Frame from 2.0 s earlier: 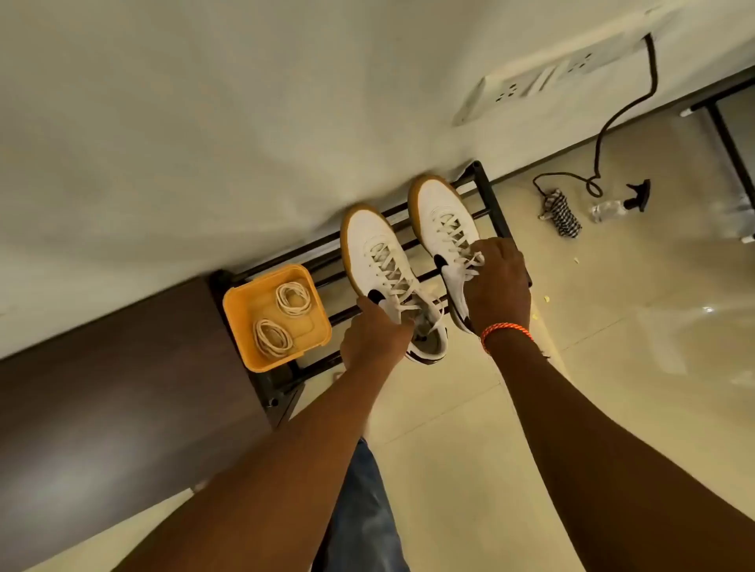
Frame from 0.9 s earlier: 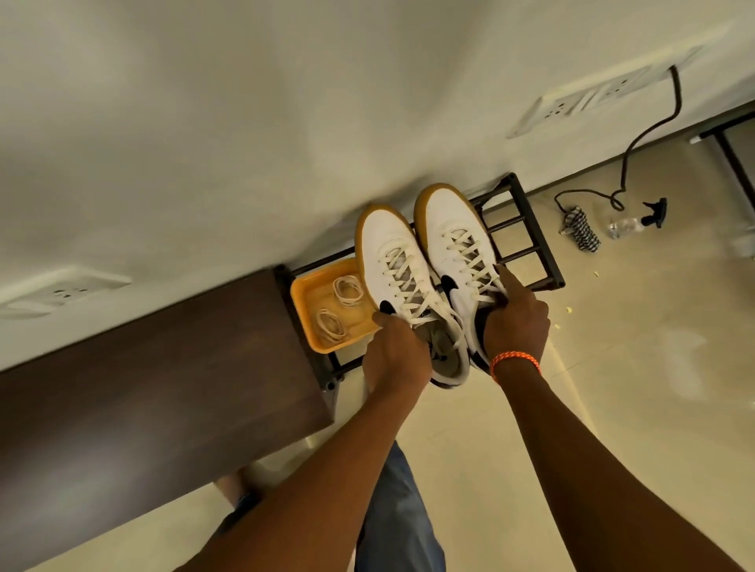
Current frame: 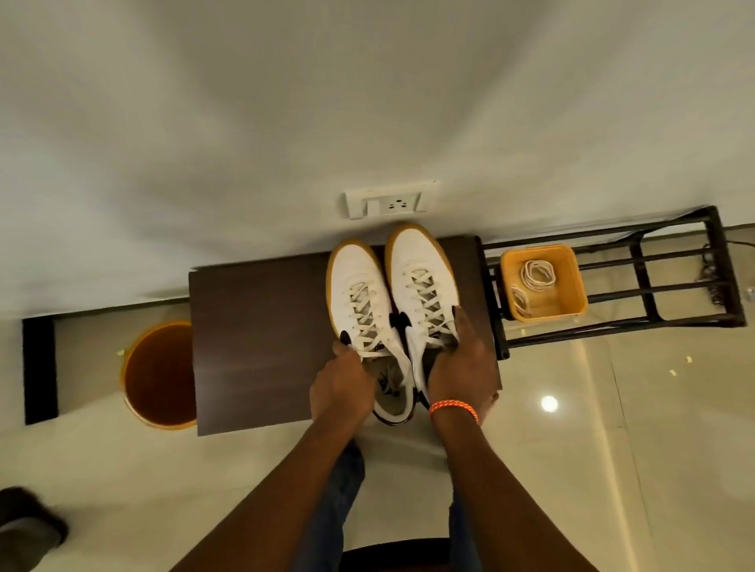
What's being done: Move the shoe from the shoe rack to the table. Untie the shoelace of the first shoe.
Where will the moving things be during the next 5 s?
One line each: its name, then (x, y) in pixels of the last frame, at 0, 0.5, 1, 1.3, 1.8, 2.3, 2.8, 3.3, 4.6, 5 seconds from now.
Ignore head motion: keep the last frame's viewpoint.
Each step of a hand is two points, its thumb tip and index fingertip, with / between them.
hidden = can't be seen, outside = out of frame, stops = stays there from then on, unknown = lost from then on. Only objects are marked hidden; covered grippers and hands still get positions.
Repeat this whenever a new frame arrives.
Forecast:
white sneaker with black swoosh: (367, 328) (328, 341) (326, 340) (329, 345) (373, 359) (375, 335) (410, 321) (416, 315) stops
white sneaker with black swoosh: (427, 309) (373, 319) (374, 317) (379, 317) (330, 327) (325, 330) (298, 334) (291, 334) stops
white shoelace: (431, 303) (375, 309) (372, 312) (376, 319) (331, 325) (325, 317) (291, 317) (293, 339) stops
white shoelace: (365, 318) (324, 335) (341, 362) (343, 355) (369, 365) (372, 323) (407, 306) (416, 312) (415, 313) (423, 313)
left hand: (359, 359)/(348, 353) (321, 374)/(308, 367) (332, 316)/(341, 281) (348, 317)/(381, 277) (352, 347)/(311, 309) (354, 333)/(296, 315) (322, 326)/(268, 320) (368, 303)/(351, 280) (323, 278)/(328, 277) (267, 310)/(264, 314)
right hand: (455, 344)/(462, 308) (401, 345)/(401, 312) (358, 367)/(377, 355) (372, 367)/(376, 348) (370, 308)/(362, 306) (355, 334)/(396, 293) (391, 320)/(430, 275) (415, 296)/(425, 270) (434, 277)/(429, 269) (292, 323)/(291, 303)

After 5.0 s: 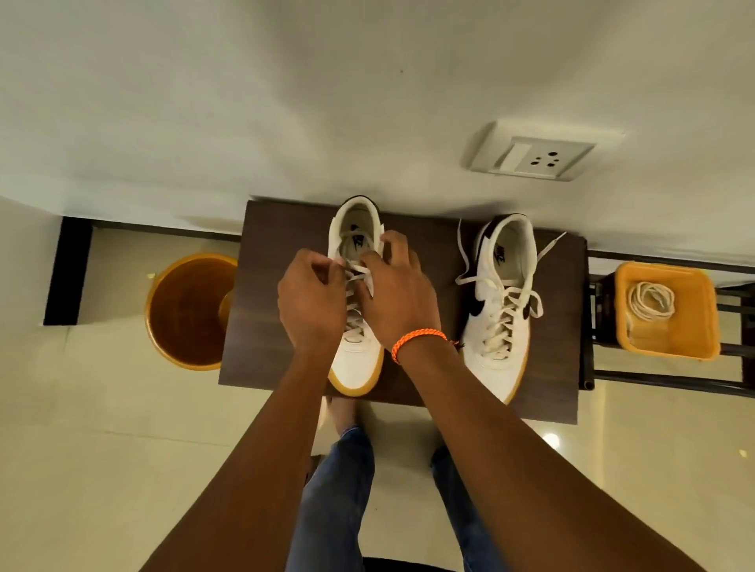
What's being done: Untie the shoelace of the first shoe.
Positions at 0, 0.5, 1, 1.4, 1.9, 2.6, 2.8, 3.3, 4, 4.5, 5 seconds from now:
white sneaker with black swoosh: (355, 297) (355, 297) (355, 297) (355, 297) (350, 301) (351, 306) (352, 306) (352, 316) (350, 327) stops
white shoelace: (355, 295) (344, 274) (351, 290) (346, 295) (345, 296) (344, 298) (346, 300) (349, 314) (343, 324) (342, 328) (350, 325)
left hand: (335, 260)/(331, 264) (283, 238)/(294, 231) (296, 250)/(317, 237) (341, 253)/(325, 266) (332, 255)/(324, 275) (336, 253)/(332, 270) (334, 251)/(331, 268) (335, 257)/(326, 275) (330, 273)/(332, 286) (334, 272)/(338, 286) (335, 273)/(340, 282)
right hand: (360, 282)/(363, 259) (391, 223)/(380, 226) (420, 241)/(410, 250) (352, 261)/(350, 263) (337, 271)/(339, 275) (341, 269)/(341, 270) (353, 268)/(359, 276) (346, 271)/(343, 270) (347, 291)/(342, 284) (344, 286)/(341, 275) (389, 269)/(390, 281)

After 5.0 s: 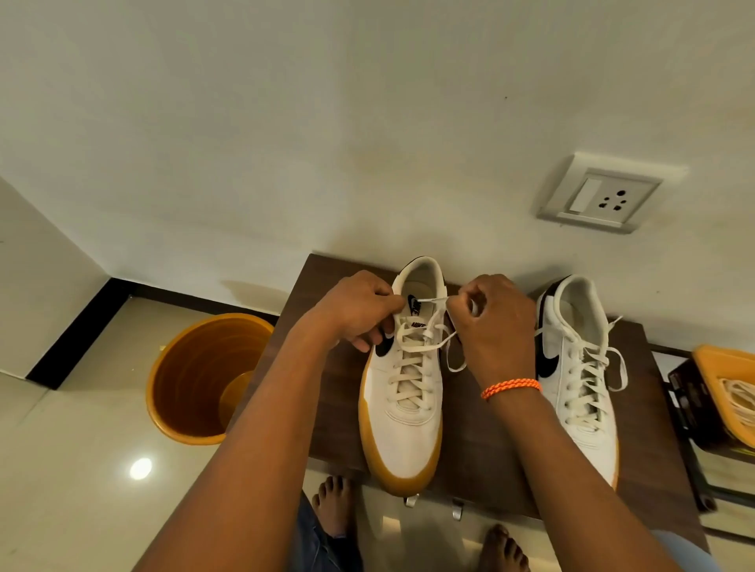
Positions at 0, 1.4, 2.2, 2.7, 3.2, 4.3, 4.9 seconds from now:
left hand: (399, 302)/(401, 316) (421, 318)/(433, 320) (413, 281)/(416, 292) (416, 273)/(416, 284) (440, 312)/(436, 321) (341, 248)/(358, 257) (395, 273)/(397, 283)
right hand: (461, 296)/(462, 307) (454, 311)/(428, 300) (455, 313)/(437, 306) (457, 318)/(441, 311) (463, 316)/(440, 307) (459, 312)/(441, 308) (478, 266)/(475, 274)

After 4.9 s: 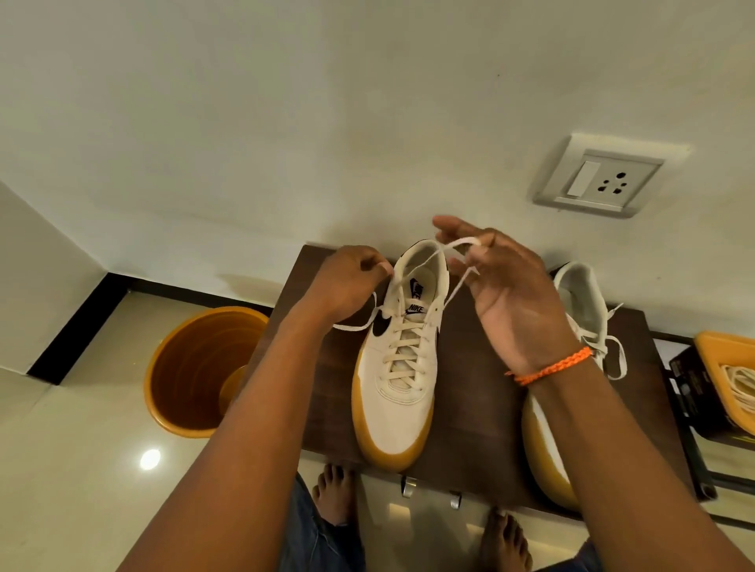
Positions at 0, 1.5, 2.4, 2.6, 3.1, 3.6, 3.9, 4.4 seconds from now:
left hand: (388, 262)/(391, 273) (398, 293)/(389, 311) (396, 290)/(395, 309) stops
right hand: (471, 253)/(468, 262) (412, 301)/(406, 300) (404, 312)/(396, 313) (417, 293)/(413, 293) (421, 293)/(414, 300) (406, 306)/(398, 301) (423, 294)/(422, 303) (403, 309)/(398, 305)

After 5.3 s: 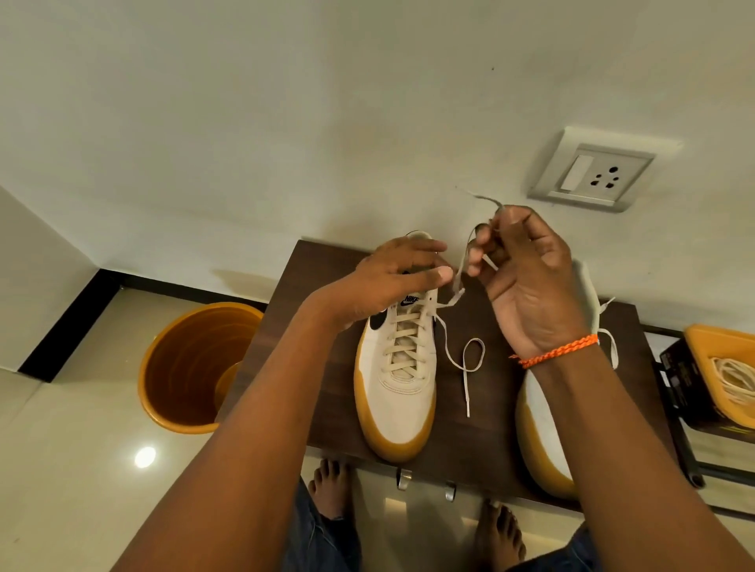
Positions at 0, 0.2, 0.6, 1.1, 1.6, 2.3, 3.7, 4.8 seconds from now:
white shoelace: (419, 324) (421, 322) (417, 322) (389, 327) (404, 333) (402, 332) (402, 339) (393, 326)
left hand: (449, 274)/(456, 278) (410, 240)/(418, 263) (434, 224)/(459, 232) (348, 244)/(359, 259) (404, 303)/(416, 298) (400, 285)/(405, 286) (419, 307)/(417, 314) (375, 252)/(379, 256)
right hand: (501, 217)/(495, 231) (545, 209)/(534, 217) (522, 213)/(512, 221) (370, 309)/(370, 317) (435, 323)/(425, 307) (413, 324)/(420, 286) (411, 323)/(421, 291) (411, 326)/(420, 292)

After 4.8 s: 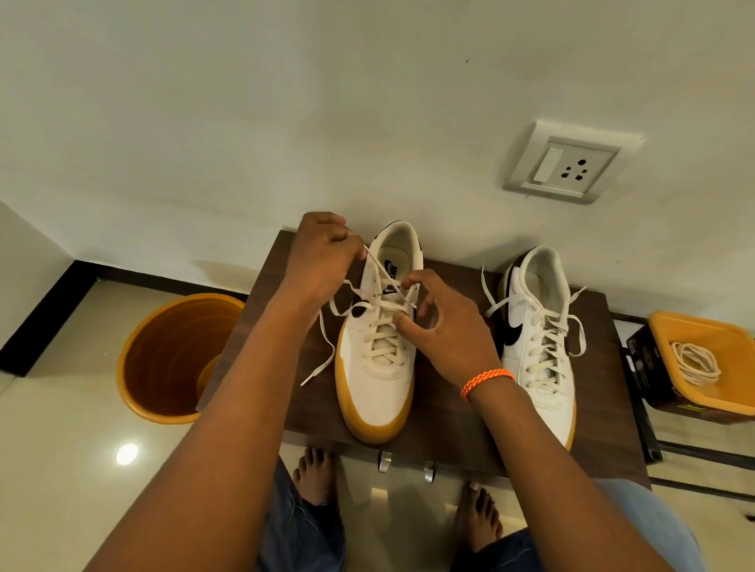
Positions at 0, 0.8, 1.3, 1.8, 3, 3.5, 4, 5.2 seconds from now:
white shoelace: (377, 315) (383, 327) (372, 314) (385, 313) (389, 320) (387, 328) (387, 331) (387, 324)
left hand: (360, 242)/(364, 247) (394, 287)/(393, 287) (331, 227)/(337, 231) (318, 243)/(326, 243) (381, 292)/(384, 295) (401, 304)/(406, 309) (402, 318)/(407, 317) (407, 290)/(408, 287)
right hand: (395, 314)/(403, 282) (394, 312)/(398, 277) (388, 308)/(390, 304) (524, 223)/(516, 236) (396, 326)/(410, 295) (394, 325)/(405, 289) stops

